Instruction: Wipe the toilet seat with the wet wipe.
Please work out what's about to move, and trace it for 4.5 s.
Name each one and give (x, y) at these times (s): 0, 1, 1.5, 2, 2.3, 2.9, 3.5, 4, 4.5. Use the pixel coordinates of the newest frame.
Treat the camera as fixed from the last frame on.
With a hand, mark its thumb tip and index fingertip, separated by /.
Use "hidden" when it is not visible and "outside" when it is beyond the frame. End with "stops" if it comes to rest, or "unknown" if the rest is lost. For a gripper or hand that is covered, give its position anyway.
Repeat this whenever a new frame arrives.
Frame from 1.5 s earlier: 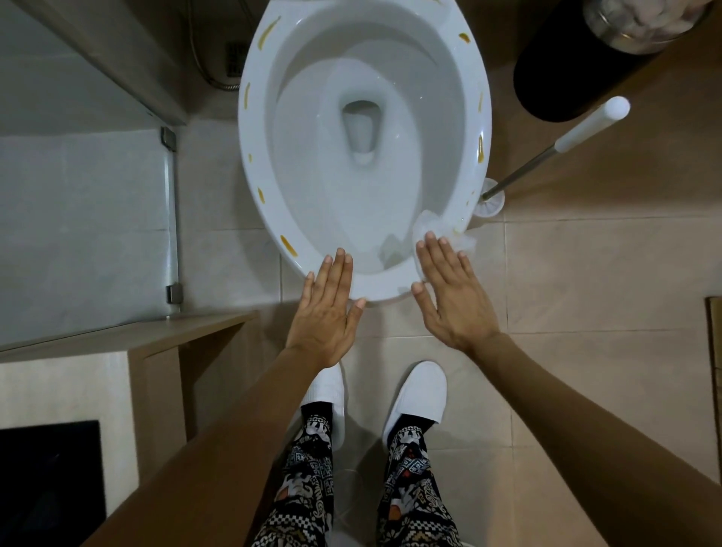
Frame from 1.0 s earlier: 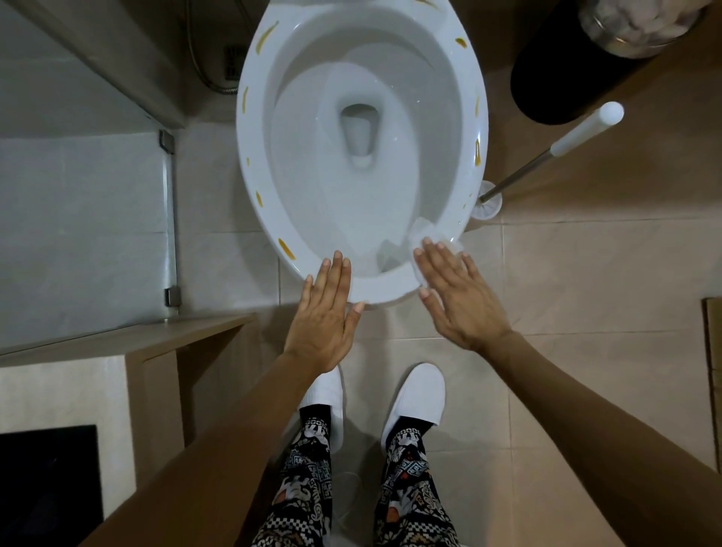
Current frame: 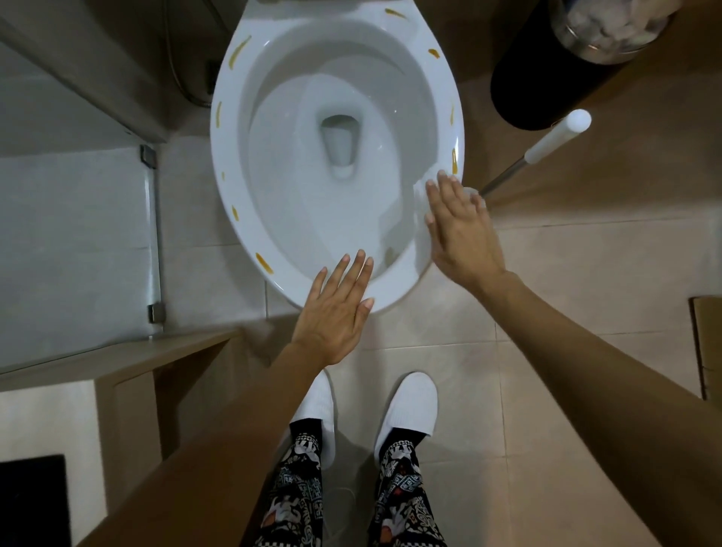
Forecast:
white wet wipe: (438, 191) (430, 220) (441, 192) (439, 188) (442, 192) (442, 180) (445, 159) (441, 115) (439, 208)
right hand: (429, 214)/(432, 179) (430, 250)/(428, 213) (443, 215)/(444, 180) (439, 208)/(442, 175) (436, 212)/(442, 177) (439, 202)/(444, 166) (442, 178)/(447, 145) (440, 131)/(447, 96) (434, 233)/(436, 198)

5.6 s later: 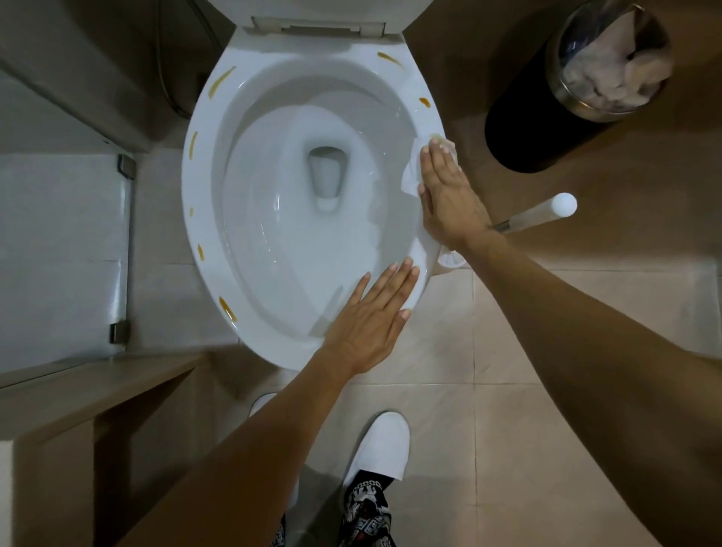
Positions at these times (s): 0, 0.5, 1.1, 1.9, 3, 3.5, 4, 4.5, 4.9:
white wet wipe: (428, 165) (427, 152) (420, 126) (411, 98) (402, 88) (394, 78) (376, 71) (345, 71) (396, 70)
right hand: (419, 184)/(428, 145) (419, 174)/(427, 133) (415, 144)/(420, 106) (415, 121)/(414, 76) (414, 113)/(403, 61) (408, 100)/(391, 49) (393, 96)/(373, 43) (374, 94)/(338, 43) (409, 105)/(399, 43)

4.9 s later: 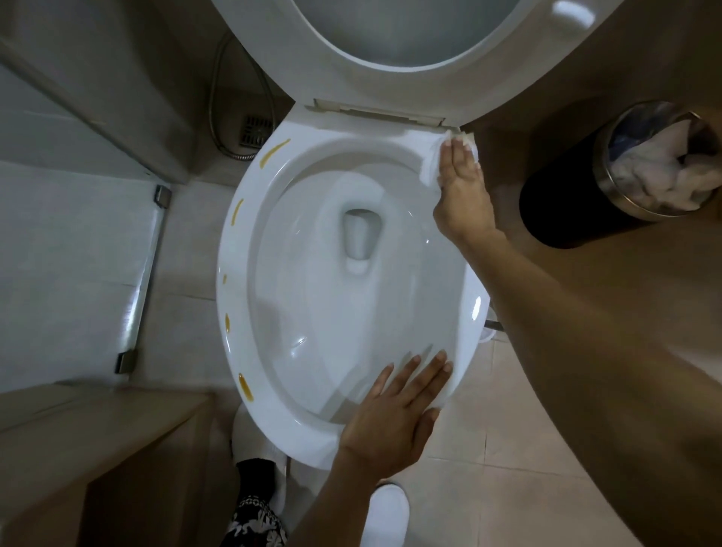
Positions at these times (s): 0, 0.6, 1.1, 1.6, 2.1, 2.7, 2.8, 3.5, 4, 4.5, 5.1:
white wet wipe: (448, 159) (471, 225) (473, 257) (444, 173) (406, 162) (398, 160) (391, 159) (445, 184) (452, 202) (458, 217) (462, 257)
left hand: (435, 404)/(446, 361) (434, 404)/(444, 360) (434, 408)/(443, 363) (435, 407)/(447, 363) (434, 409)/(443, 362) (434, 408)/(446, 362) (434, 407)/(445, 362) (433, 404)/(443, 361) (435, 406)/(445, 362) (433, 407)/(440, 365) (357, 439)/(358, 393)
right hand: (457, 193)/(454, 135) (473, 252)/(485, 204) (469, 282)/(480, 236) (453, 209)/(434, 168) (421, 182)/(384, 155) (416, 181)/(378, 153) (407, 175)/(368, 151) (439, 218)/(424, 192) (452, 231)/(434, 212) (451, 246)/(440, 229) (452, 287)/(447, 273)

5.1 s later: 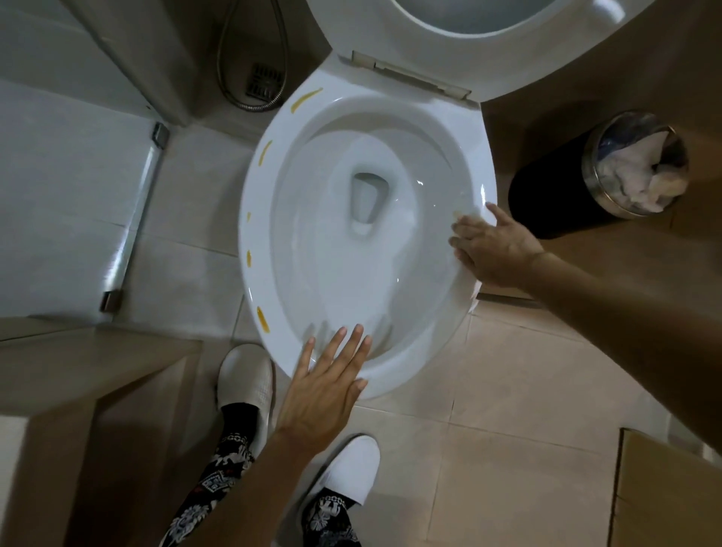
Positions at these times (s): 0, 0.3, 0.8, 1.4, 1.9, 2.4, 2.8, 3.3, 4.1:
white wet wipe: (468, 224) (460, 262) (454, 276) (444, 298) (436, 314) (408, 345) (399, 351) (444, 296) (465, 232)
right hand: (457, 250)/(451, 239) (445, 283)/(441, 272) (441, 300)/(432, 284) (430, 318)/(420, 305) (426, 327)/(413, 314) (406, 357)/(387, 341) (401, 362)/(380, 343) (442, 310)/(428, 293) (460, 259)/(454, 237)

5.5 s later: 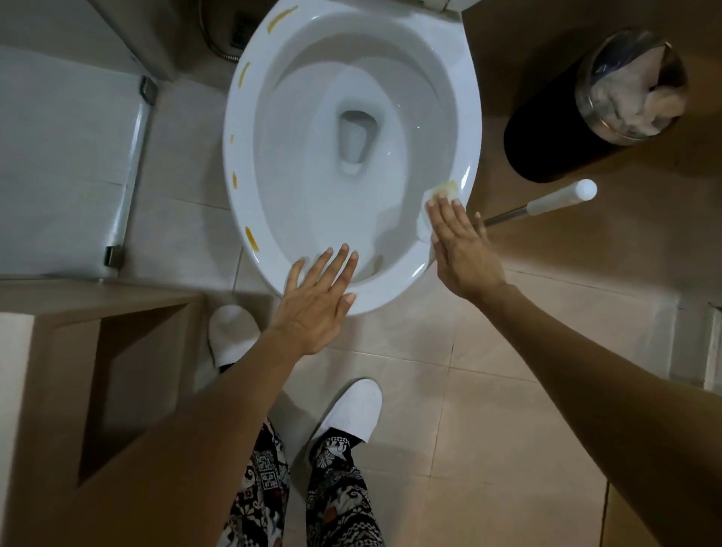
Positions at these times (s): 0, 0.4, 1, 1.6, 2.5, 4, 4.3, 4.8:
white wet wipe: (440, 209) (429, 234) (347, 290) (327, 288) (313, 279) (262, 231) (265, 227) (246, 164)
left hand: (350, 291)/(351, 251) (348, 293)/(349, 253) (290, 318)/(287, 271) (279, 317)/(282, 268) (334, 302)/(321, 267) (280, 240)/(248, 204) (286, 246)/(252, 211) (272, 184)/(243, 143)
right hand: (438, 235)/(433, 202) (419, 260)/(423, 226) (341, 319)/(343, 281) (317, 314)/(324, 277) (409, 218)/(441, 192) (403, 209)/(449, 190) stops

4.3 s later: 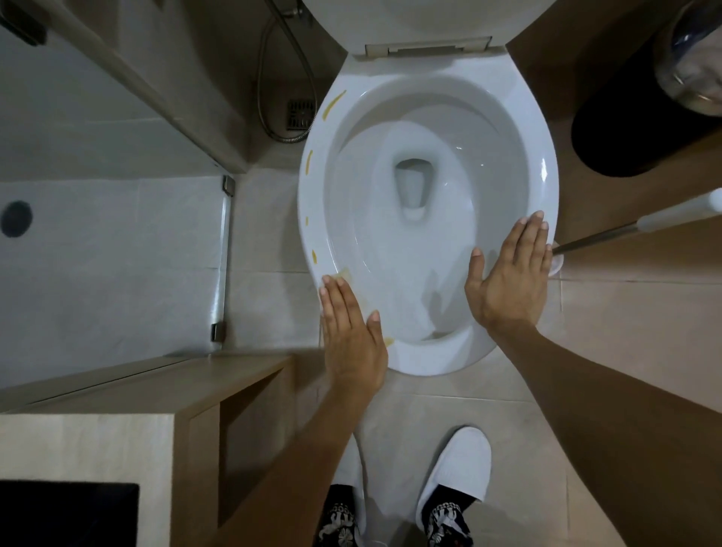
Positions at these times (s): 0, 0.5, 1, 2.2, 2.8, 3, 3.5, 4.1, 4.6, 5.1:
white wet wipe: (347, 295) (322, 240) (327, 262) (317, 216) (319, 166) (318, 174) (323, 143) (324, 141) (349, 99) (350, 106)
left hand: (371, 311)/(334, 282) (348, 253)/(317, 222) (347, 276)/(319, 244) (334, 234)/(313, 198) (330, 189)/(320, 147) (329, 194)/(319, 155) (342, 165)/(318, 128) (350, 165)/(336, 125) (370, 124)/(359, 82) (364, 131)/(356, 87)

